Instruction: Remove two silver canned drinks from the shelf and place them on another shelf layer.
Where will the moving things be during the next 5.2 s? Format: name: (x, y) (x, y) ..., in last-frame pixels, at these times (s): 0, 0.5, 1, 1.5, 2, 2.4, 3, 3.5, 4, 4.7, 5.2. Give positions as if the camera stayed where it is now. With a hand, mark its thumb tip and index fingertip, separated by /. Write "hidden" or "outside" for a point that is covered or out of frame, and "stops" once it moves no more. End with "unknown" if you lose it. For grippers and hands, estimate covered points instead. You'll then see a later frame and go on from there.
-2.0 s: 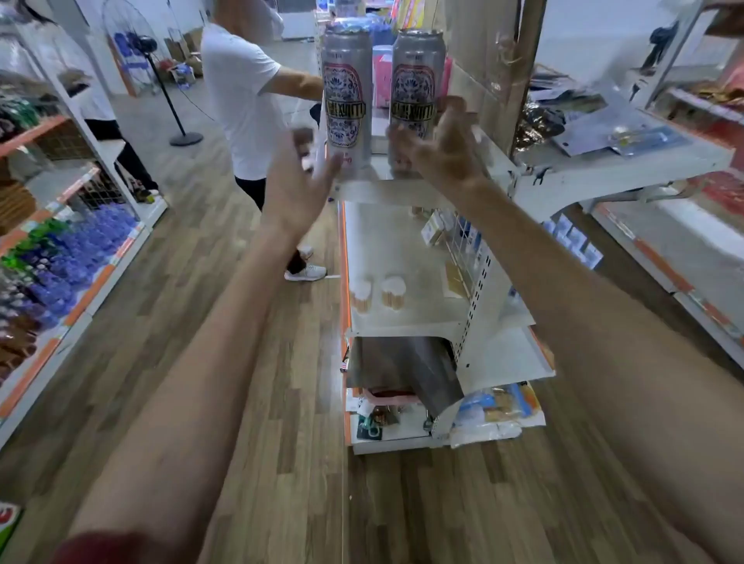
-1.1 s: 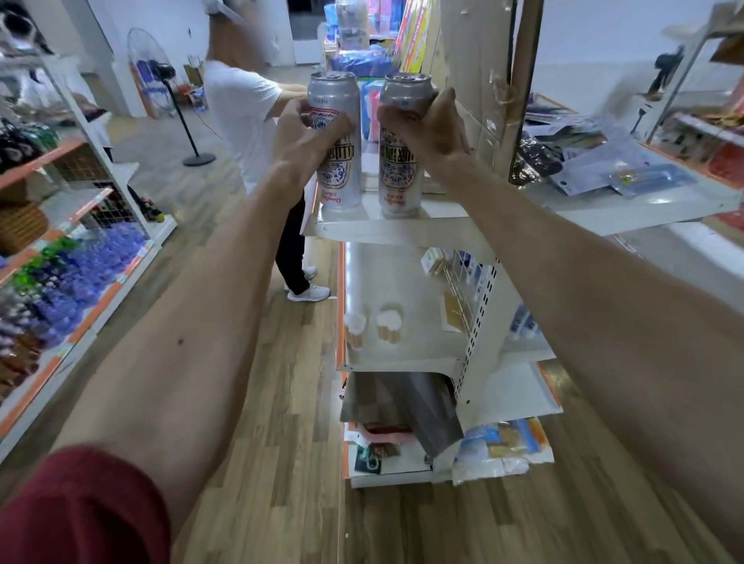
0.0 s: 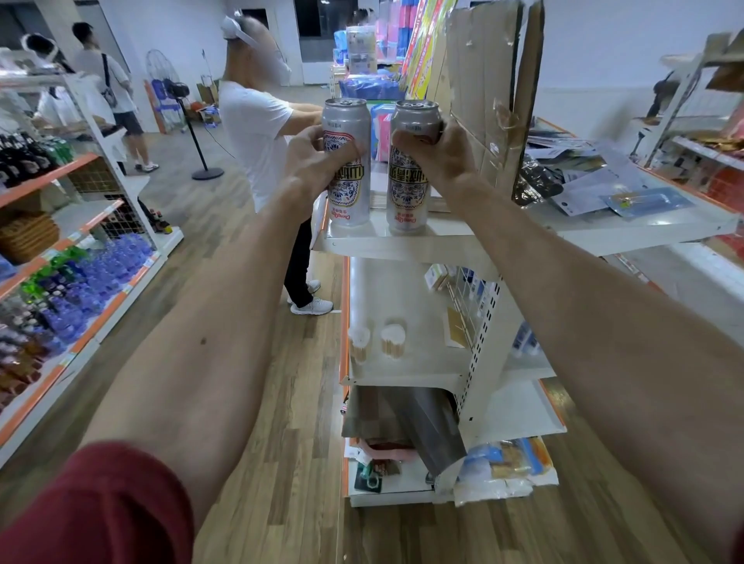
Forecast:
silver drink can: (348, 163) (347, 163) (347, 163) (340, 158) (93, 178) outside outside outside outside outside outside
silver drink can: (412, 166) (412, 167) (411, 167) (409, 166) (205, 171) outside outside outside outside outside outside
left hand: (365, 146)/(346, 137) (366, 148)/(348, 138) (366, 148)/(348, 137) (358, 146)/(341, 138) (110, 151)/(98, 154) outside outside outside outside outside outside
right hand: (395, 143)/(408, 134) (394, 141)/(408, 133) (388, 137)/(407, 132) (393, 141)/(403, 131) (163, 141)/(184, 135) outside outside outside outside outside outside

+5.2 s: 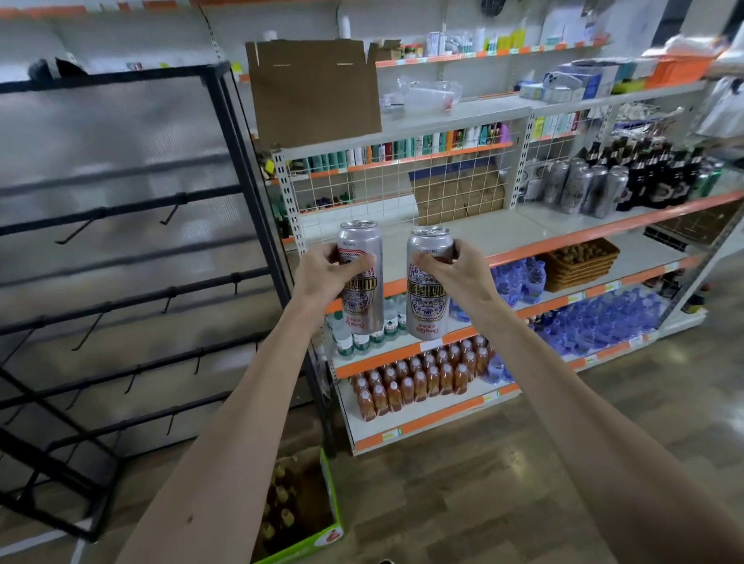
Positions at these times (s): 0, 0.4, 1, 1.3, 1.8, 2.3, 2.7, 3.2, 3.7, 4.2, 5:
silver drink can: (362, 277) (360, 237) (343, 213) (332, 207) (320, 205) (321, 214) (320, 230) (318, 234) stops
silver drink can: (428, 283) (414, 236) (385, 211) (376, 198) (355, 198) (353, 209) (351, 221) (346, 226) stops
left hand: (377, 257)/(362, 254) (373, 216)/(358, 216) (357, 187)/(342, 196) (343, 187)/(331, 189) (327, 186)/(317, 186) (327, 199)/(317, 198) (325, 216)/(316, 214) (324, 226)/(318, 219) (325, 229)/(317, 223) (323, 232)/(315, 227) (323, 226)/(310, 220)
right hand: (413, 254)/(430, 250) (400, 210)/(413, 209) (375, 192)/(384, 195) (368, 180)/(374, 179) (346, 180)/(353, 179) (345, 196)/(350, 192) (345, 208)/(348, 202) (341, 217)/(343, 208) (339, 222)/(340, 212) (340, 223)/(341, 211) (341, 224)/(349, 212)

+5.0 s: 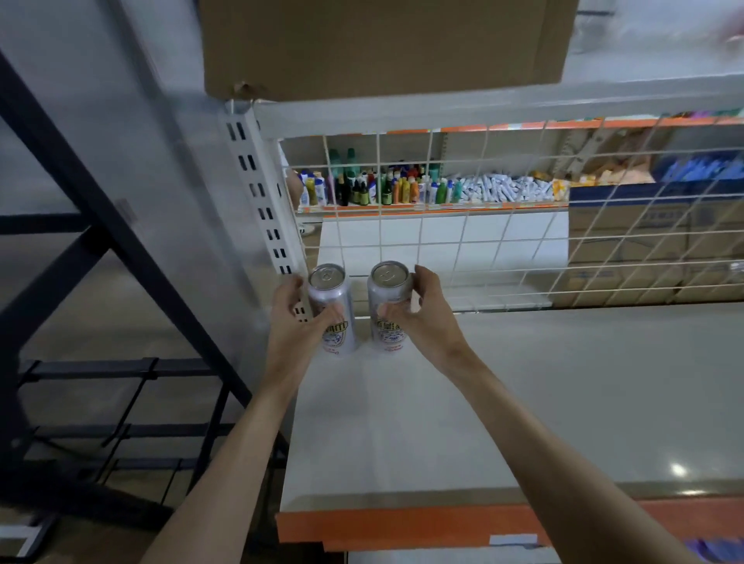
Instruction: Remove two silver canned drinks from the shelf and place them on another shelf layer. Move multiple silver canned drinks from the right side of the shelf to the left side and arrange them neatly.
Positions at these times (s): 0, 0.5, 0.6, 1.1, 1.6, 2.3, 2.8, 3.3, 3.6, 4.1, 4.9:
silver drink can: hidden hidden hidden outside outside outside outside outside outside outside (385, 395)
silver drink can: hidden hidden hidden outside outside outside outside outside outside outside (516, 354)
left hand: (340, 306)/(316, 279) (555, 315)/(544, 300) (638, 345)/(619, 328) outside outside outside outside outside outside (715, 330)/(672, 323) (385, 355)/(322, 347)
right hand: (382, 310)/(409, 272) (598, 337)/(606, 323) (703, 359)/(703, 348) outside outside outside outside outside outside outside (488, 312)/(462, 297)

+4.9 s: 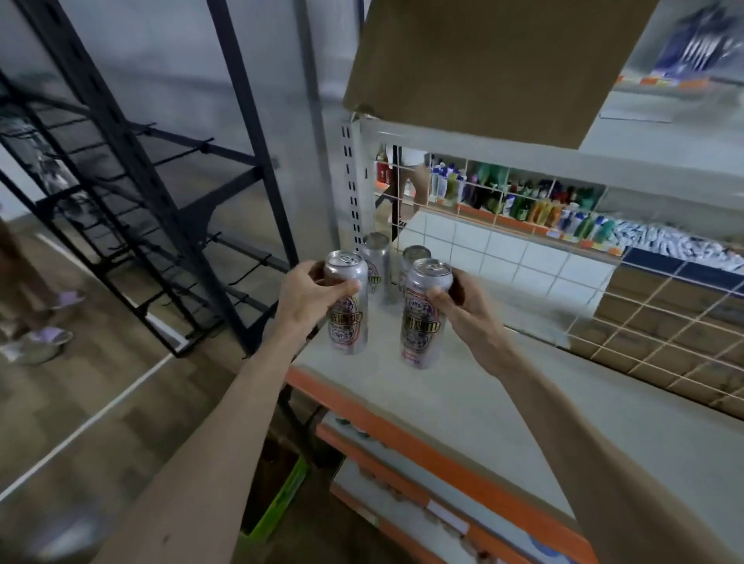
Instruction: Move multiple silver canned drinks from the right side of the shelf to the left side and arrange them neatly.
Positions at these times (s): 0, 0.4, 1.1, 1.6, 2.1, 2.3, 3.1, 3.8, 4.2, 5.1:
silver drink can: (346, 302) (339, 290) (347, 292) (346, 296) (349, 293) (348, 294) (347, 293) (350, 287) stops
silver drink can: (424, 313) (401, 309) (391, 308) (392, 308) (391, 311) (394, 310) (392, 307) (395, 296) stops
left hand: (361, 286)/(336, 270) (350, 279)/(335, 262) (353, 293)/(345, 269) (350, 298)/(340, 272) (352, 296)/(344, 271) (351, 298)/(342, 272) (356, 293)/(342, 267) (639, 412)/(618, 374) outside outside
right hand: (430, 287)/(426, 275) (406, 290)/(411, 272) (392, 297)/(402, 279) (394, 301)/(401, 278) (386, 306)/(397, 287) (393, 308)/(402, 285) (392, 298)/(412, 279) (715, 447)/(719, 445) outside outside

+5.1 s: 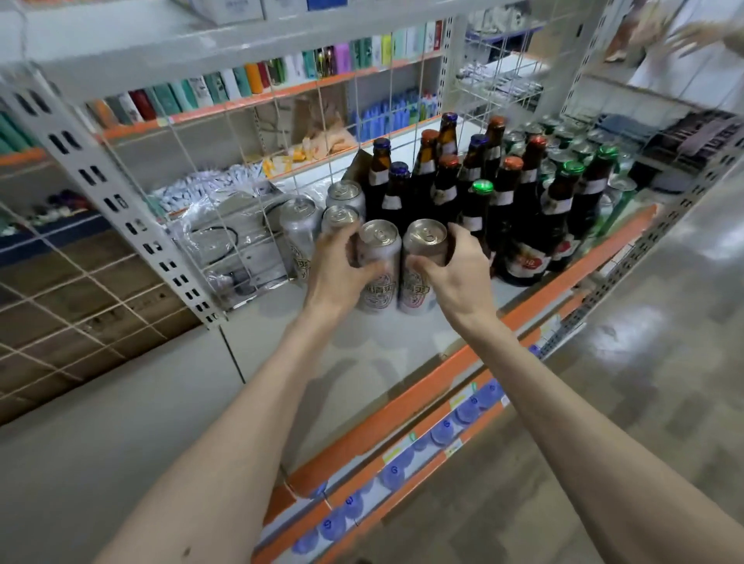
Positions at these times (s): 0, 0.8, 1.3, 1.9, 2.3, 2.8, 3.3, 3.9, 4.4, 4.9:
silver drink can: (378, 265) (339, 294) outside hidden hidden hidden hidden hidden hidden hidden
silver drink can: (422, 265) (402, 289) (57, 422) outside outside outside outside outside outside outside
left hand: (392, 269)/(366, 224) (351, 274)/(323, 254) outside unknown
right hand: (408, 257)/(443, 228) (393, 275)/(407, 250) (13, 419)/(16, 369) unknown

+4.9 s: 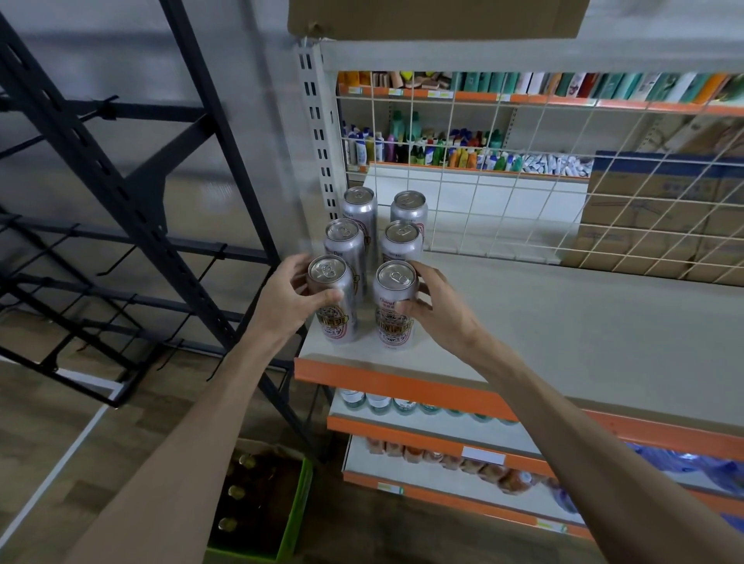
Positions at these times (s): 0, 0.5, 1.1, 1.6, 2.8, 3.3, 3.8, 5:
silver drink can: outside outside outside outside outside outside (678, 263) (493, 236)
silver drink can: outside outside outside outside outside outside (724, 257) (530, 271)
left hand: (345, 295)/(315, 258) (524, 227)/(519, 214) outside outside outside outside (730, 253)/(675, 222) (510, 232)/(498, 214)
right hand: (397, 307)/(402, 263) (561, 283)/(564, 272) outside outside outside outside outside (542, 267)/(540, 241)

